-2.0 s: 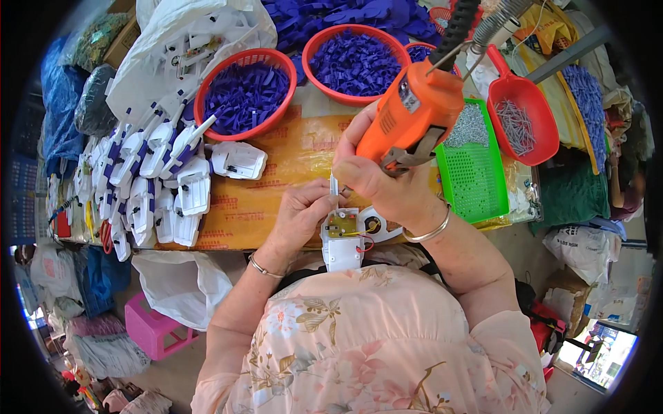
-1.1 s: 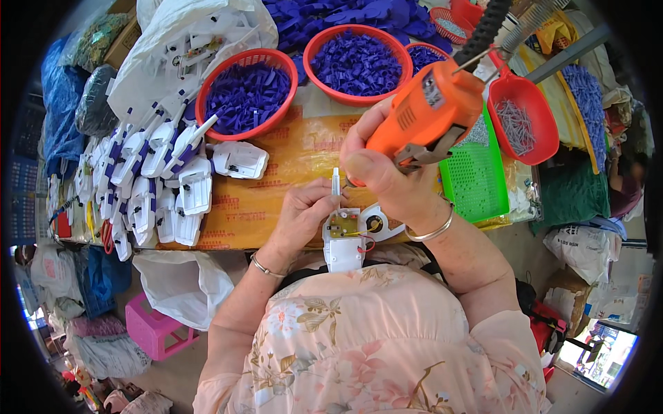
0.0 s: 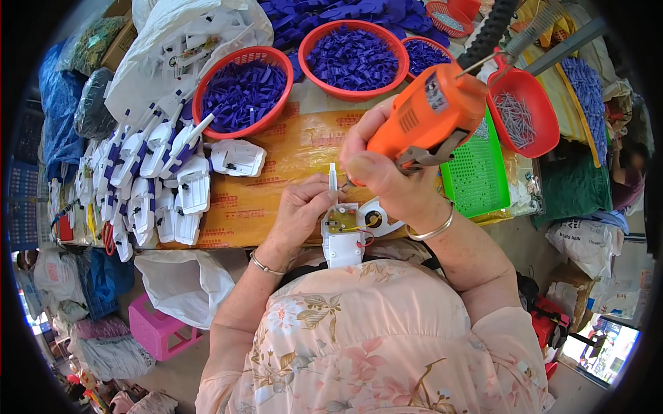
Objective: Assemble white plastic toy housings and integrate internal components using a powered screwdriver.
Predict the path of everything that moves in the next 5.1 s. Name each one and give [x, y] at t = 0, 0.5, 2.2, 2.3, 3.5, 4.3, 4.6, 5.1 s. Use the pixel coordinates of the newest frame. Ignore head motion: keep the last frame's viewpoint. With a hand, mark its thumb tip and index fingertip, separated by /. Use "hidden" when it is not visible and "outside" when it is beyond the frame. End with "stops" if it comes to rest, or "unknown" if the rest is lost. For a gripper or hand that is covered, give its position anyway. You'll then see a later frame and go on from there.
orange electric screwdriver: [427, 116] [428, 129] [428, 153] [426, 154] [407, 172] [492, 99] [500, 54] [500, 54]
white toy housing with circuit board: [342, 231] [342, 230] [342, 231] [340, 231] [341, 234] [343, 226] [325, 214] [312, 198]
white toy cover with speaker: [378, 218] [378, 218] [378, 218] [378, 218] [378, 218] [378, 218] [378, 218] [362, 178]
left hand: [333, 197]/[344, 199] [332, 194]/[342, 198] [337, 193]/[339, 206] [336, 193]/[338, 206] [336, 187]/[345, 196] [342, 229]/[352, 198] [326, 213]/[335, 189] [307, 190]/[313, 176]
right hand: [339, 168]/[359, 142] [348, 172]/[367, 145] [327, 219]/[360, 161] [325, 219]/[358, 161] [322, 215]/[342, 186] [475, 166]/[466, 90] [405, 185]/[409, 155] [382, 189]/[385, 182]

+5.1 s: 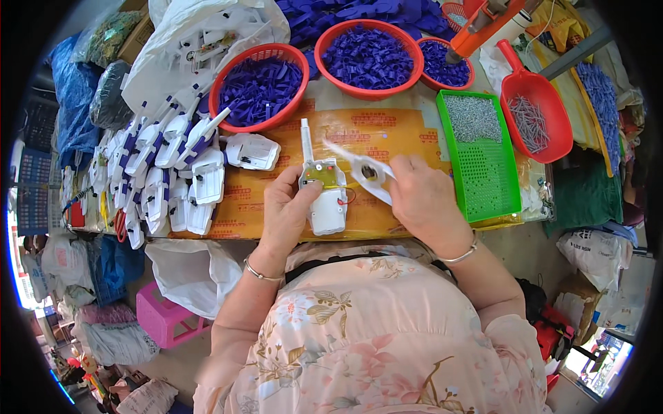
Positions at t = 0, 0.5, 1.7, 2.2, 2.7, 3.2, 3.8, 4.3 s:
white toy housing with circuit board: [324, 194] [336, 191] [330, 187] [337, 180] [324, 172] [329, 177] stops
white toy cover with speaker: [373, 175] [369, 169] [366, 170] [380, 162] [342, 190] [343, 207] [343, 208] [341, 216]
left hand: [320, 185]/[326, 172] [330, 184]/[334, 164] [339, 184]/[332, 163] [341, 179]/[334, 158] [295, 167]/[323, 151] [333, 184]/[332, 160] [337, 185]/[337, 161] [338, 189]/[337, 160]
right hand: [394, 188]/[397, 181] [372, 194]/[373, 185] [376, 188]/[388, 180] [365, 193]/[370, 158] [342, 219]/[357, 159] [363, 94]/[364, 84] [349, 79]/[341, 73] [364, 114]/[360, 112]

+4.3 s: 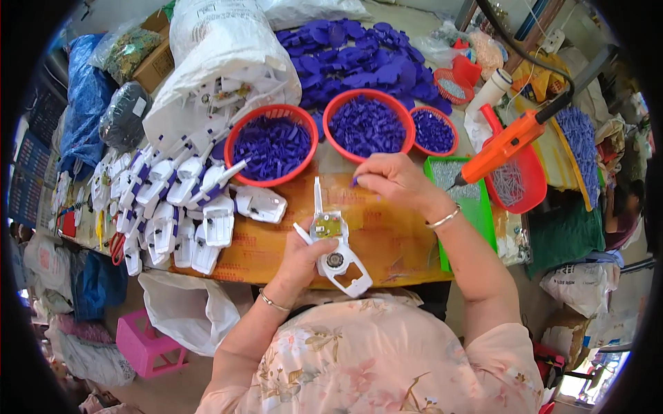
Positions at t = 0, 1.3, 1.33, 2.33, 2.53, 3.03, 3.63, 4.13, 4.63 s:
white toy housing with circuit board: [329, 234] [343, 248] [343, 248] [332, 233] [331, 231] [339, 236] [329, 232] stops
white toy cover with speaker: [341, 266] [352, 279] [352, 280] [371, 232] [349, 248] [361, 223] [346, 231] stops
small purple plastic knob: [354, 182] [355, 230] [355, 230] [328, 198] [333, 200] [337, 205] [329, 203] [331, 206] [334, 205]
left hand: [336, 243]/[336, 218] [356, 259]/[355, 236] [355, 259]/[354, 235] [323, 217]/[330, 206] [336, 221]/[332, 210] [348, 234]/[341, 212] [348, 233]/[338, 210] [346, 236]/[341, 216] [341, 234]/[337, 205]
right hand: [363, 179]/[359, 176] [355, 222]/[354, 220] [355, 222]/[354, 220] [370, 253]/[362, 213] [356, 274]/[359, 224] [361, 243]/[357, 210] [348, 257]/[363, 211] [350, 260]/[364, 216] [348, 266]/[368, 217]

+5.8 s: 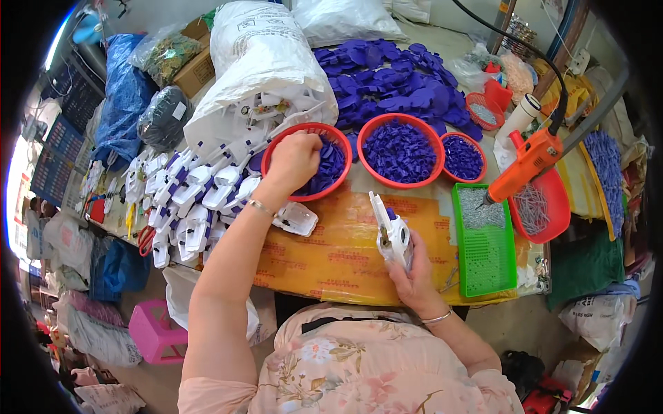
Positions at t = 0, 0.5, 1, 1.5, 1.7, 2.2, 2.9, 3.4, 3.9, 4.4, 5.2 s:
white toy housing with circuit board: [386, 243] [388, 242] [389, 238] [381, 240] [379, 238] [379, 240] [378, 243] [370, 253] [371, 254] [374, 259] [375, 259]
white toy cover with speaker: [399, 238] [401, 239] [402, 234] [395, 235] [392, 235] [391, 238] [390, 242] [384, 251] [385, 251] [380, 256] [376, 258]
small purple plastic knob: [391, 213] [393, 213] [395, 207] [386, 208] [383, 208] [381, 211] [378, 215] [367, 226] [365, 229] [364, 232] [359, 240]
left hand: [315, 151]/[318, 146] [330, 150]/[332, 144] [319, 166]/[327, 161] [368, 254]/[371, 241] [369, 248]/[371, 233] [370, 248]/[368, 235] [369, 252]/[357, 231] [373, 265]/[376, 227] [373, 269]/[374, 233] stops

